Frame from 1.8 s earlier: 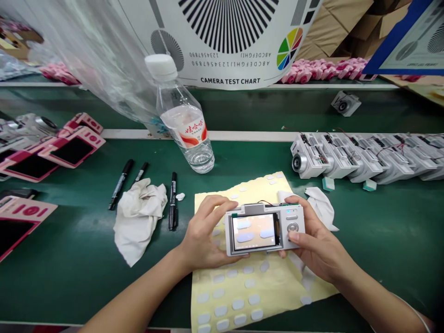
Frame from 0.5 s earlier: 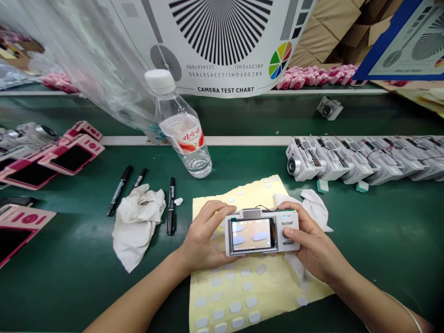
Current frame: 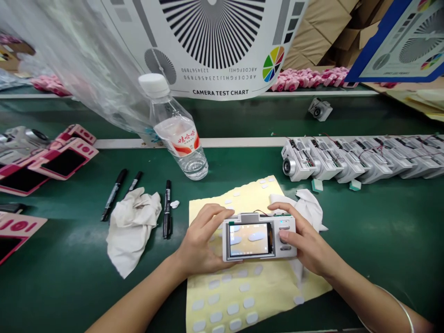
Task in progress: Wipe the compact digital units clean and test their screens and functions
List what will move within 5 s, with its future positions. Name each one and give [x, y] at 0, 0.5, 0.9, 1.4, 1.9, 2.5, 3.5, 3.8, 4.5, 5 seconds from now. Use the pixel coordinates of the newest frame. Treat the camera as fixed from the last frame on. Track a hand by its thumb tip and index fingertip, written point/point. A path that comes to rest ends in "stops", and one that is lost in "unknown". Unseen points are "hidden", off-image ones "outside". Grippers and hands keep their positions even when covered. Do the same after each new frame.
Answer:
white compact digital camera: [259, 238] [259, 238] [259, 238] [260, 237] [259, 236] [259, 236] [259, 234] [248, 226] stops
white wiping cloth: [304, 216] [304, 216] [304, 216] [304, 216] [304, 216] [304, 216] [304, 216] [297, 228] [267, 231] [266, 231]
left hand: [245, 256]/[236, 214] [243, 253]/[238, 215] [244, 255]/[238, 215] [244, 254]/[238, 214] [242, 252]/[237, 212] [245, 255]/[237, 213] [245, 254]/[236, 218] [241, 246]/[233, 216] stops
right hand: [276, 227]/[270, 209] [275, 225]/[270, 214] [275, 226]/[269, 215] [275, 224]/[268, 214] [279, 225]/[269, 211] [278, 225]/[268, 213] [288, 215]/[275, 197] [302, 210]/[299, 194] [256, 248]/[247, 250] [258, 255]/[244, 249]

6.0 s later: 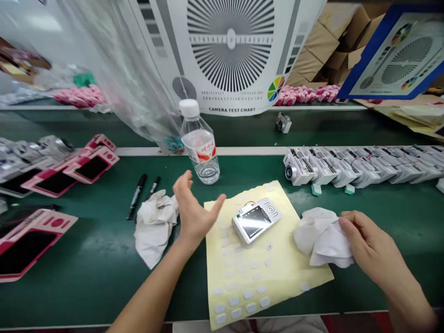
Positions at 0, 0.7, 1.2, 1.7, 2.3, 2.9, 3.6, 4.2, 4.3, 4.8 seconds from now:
white compact digital camera: [257, 220] [257, 220] [257, 220] [257, 220] [257, 220] [262, 233] stops
white wiping cloth: [323, 238] [325, 225] [346, 236] [344, 226] [316, 240] [276, 239] [282, 246] [282, 251] [280, 254] [291, 252]
clear plastic bottle with red label: [199, 144] [258, 178] [271, 168] [265, 157] [219, 146] stops
left hand: [227, 196]/[196, 171] [254, 180]/[281, 173] [273, 175]/[299, 173] [264, 173]/[262, 140] [243, 194]/[219, 167] [260, 245]/[253, 220] [251, 243]/[256, 219] [251, 245]/[256, 224] [252, 245]/[256, 224] [257, 243]/[250, 221]
right hand: [337, 219]/[339, 231] [340, 210]/[327, 205] [355, 218]/[343, 213] [359, 210]/[350, 205] [321, 230]/[321, 229] [271, 244]/[266, 246] [273, 249]/[271, 247] [272, 250]/[272, 251] [273, 250]/[273, 251] [286, 240]/[287, 241]

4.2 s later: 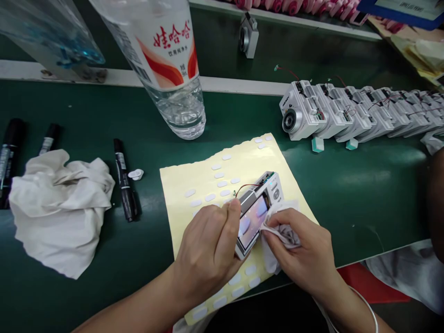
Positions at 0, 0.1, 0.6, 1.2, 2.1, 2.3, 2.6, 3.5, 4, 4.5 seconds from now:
white wiping cloth: [280, 233] [276, 236] [290, 231] [280, 232] [277, 242] [276, 242] stops
left hand: [235, 228]/[244, 203] [237, 228]/[243, 203] [244, 224]/[234, 196] [247, 224]/[239, 200] [243, 227]/[243, 204] [239, 226]/[242, 204] [240, 226]/[244, 204] [239, 227]/[248, 205] [249, 227]/[244, 202] [247, 227]/[243, 202]
right hand: [264, 230]/[265, 233] [265, 230]/[266, 234] [282, 215]/[285, 217] [263, 228]/[265, 230] [267, 230]/[267, 236] [266, 230]/[267, 235] [265, 231]/[266, 235] [266, 231]/[265, 235] [264, 231]/[265, 235] [263, 229]/[263, 233]

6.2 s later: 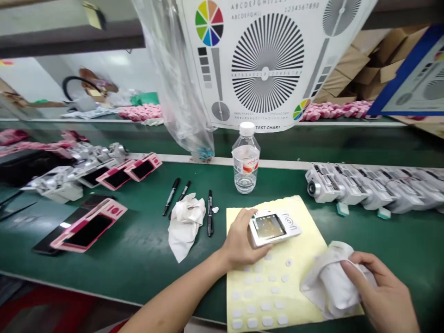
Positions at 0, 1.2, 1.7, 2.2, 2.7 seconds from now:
white compact digital camera: [275, 228] [283, 243] stops
white wiping cloth: [334, 280] [295, 275] [292, 273] [295, 271] [307, 282]
left hand: [270, 246]/[261, 213] [275, 253]/[282, 227] [274, 249]/[282, 227] [272, 245]/[282, 227] [272, 248]/[275, 224]
right hand: [339, 265]/[348, 265] [288, 256]/[288, 255] [281, 259]/[285, 255] [284, 259]/[287, 256] [301, 255]/[305, 253]

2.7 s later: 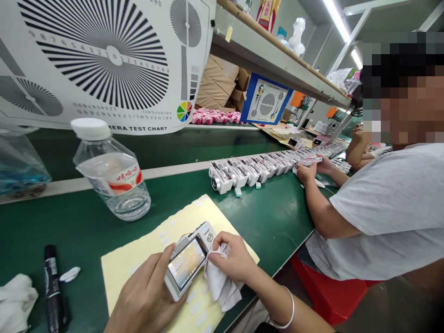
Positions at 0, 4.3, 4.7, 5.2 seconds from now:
white compact digital camera: [190, 260] [179, 253] [187, 254] [189, 256]
white wiping cloth: [221, 278] [261, 233] [220, 251] [204, 268]
left hand: [181, 274]/[176, 244] [173, 260]/[161, 243] [177, 269]/[171, 239] [178, 276]/[181, 245]
right hand: [213, 256]/[215, 253] [253, 214]/[250, 225] [222, 255]/[219, 261] [203, 263]/[202, 267]

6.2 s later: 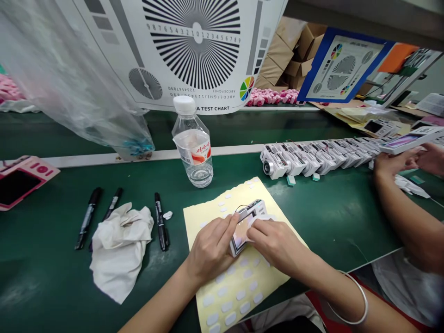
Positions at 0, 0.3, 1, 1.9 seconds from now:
white compact digital camera: [247, 227] [247, 226] [241, 220] [265, 201]
white wiping cloth: [259, 226] [248, 237] [318, 208] [312, 197]
left hand: [239, 238]/[244, 213] [241, 240]/[243, 213] [236, 234]/[227, 207] [259, 223]/[252, 188]
right hand: [253, 233]/[254, 243] [245, 238]/[249, 244] [331, 207]/[335, 202] [293, 205]/[272, 167]

